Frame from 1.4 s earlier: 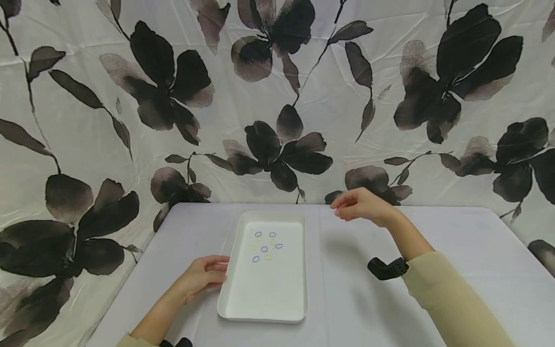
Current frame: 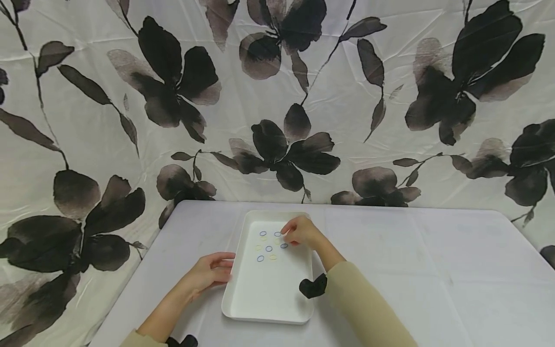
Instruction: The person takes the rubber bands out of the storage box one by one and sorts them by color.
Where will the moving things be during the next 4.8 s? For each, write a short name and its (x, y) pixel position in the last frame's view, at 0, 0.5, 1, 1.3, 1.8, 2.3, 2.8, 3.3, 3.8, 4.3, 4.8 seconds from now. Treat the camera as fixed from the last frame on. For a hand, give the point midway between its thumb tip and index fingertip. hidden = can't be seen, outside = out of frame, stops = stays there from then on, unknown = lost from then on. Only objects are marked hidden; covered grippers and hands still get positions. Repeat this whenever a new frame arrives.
blue rubber band: (284, 246) (284, 246) (282, 247) (280, 247) (279, 246) (280, 244) (281, 239) (284, 237) (292, 234) (305, 232) (317, 236)
right hand: (276, 235) (277, 240) (276, 245) (273, 245) (272, 243) (273, 241) (274, 236) (277, 233) (285, 232) (297, 230) (310, 233)

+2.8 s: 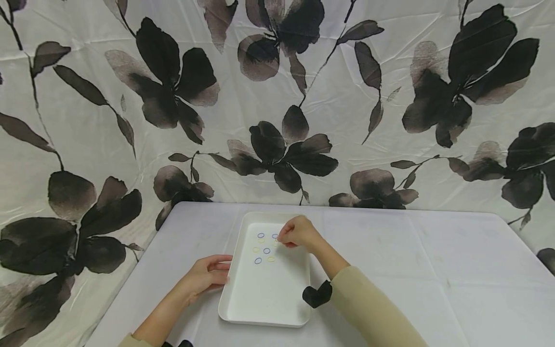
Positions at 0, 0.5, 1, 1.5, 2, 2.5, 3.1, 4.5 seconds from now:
blue rubber band: (278, 241) (281, 238) (290, 236) (303, 234) (315, 238) (323, 241) (329, 245) (330, 244)
right hand: (272, 238) (274, 235) (283, 233) (295, 232) (308, 235) (315, 239) (320, 242) (323, 235)

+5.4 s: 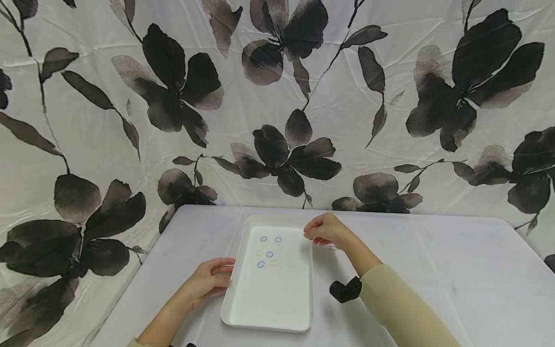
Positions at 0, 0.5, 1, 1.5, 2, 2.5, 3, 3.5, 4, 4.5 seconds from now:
right hand: (296, 232) (282, 237) (266, 248) (261, 255) (265, 259) (267, 262) (267, 264) (264, 261) (262, 260) (266, 255)

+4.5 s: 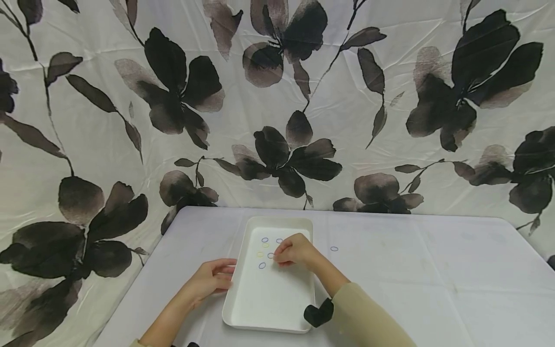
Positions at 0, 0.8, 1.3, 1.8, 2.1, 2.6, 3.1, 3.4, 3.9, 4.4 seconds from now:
yellow rubber band: (275, 258) (286, 252) (296, 250) (309, 248) (315, 249) (326, 256) (330, 263) (332, 267) stops
right hand: (268, 256) (279, 249) (288, 248) (301, 246) (308, 247) (318, 253) (323, 260) (324, 263) (325, 263) (322, 256)

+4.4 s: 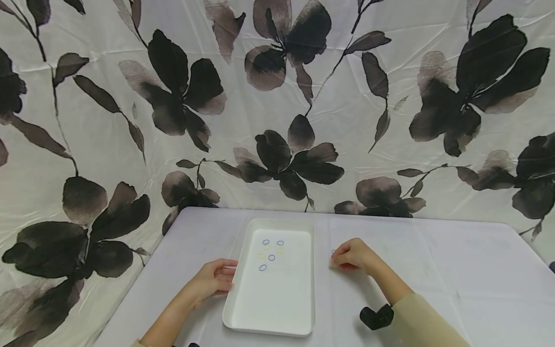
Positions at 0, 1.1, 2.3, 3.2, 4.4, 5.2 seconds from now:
right hand: (323, 259) (279, 245) (269, 248) (270, 250) (271, 251) (278, 245)

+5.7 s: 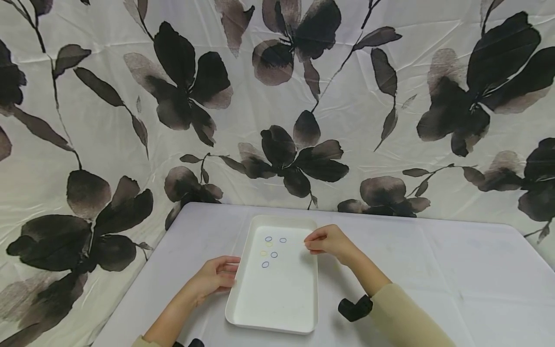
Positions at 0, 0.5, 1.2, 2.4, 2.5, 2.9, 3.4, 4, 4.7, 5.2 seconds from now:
yellow rubber band: (304, 243) (315, 244) (331, 250) (352, 266) (352, 266) (351, 267) (348, 268) (349, 269) stops
right hand: (298, 243) (308, 244) (323, 248) (343, 265) (343, 265) (342, 266) (338, 267) (339, 267) (344, 265) (340, 249)

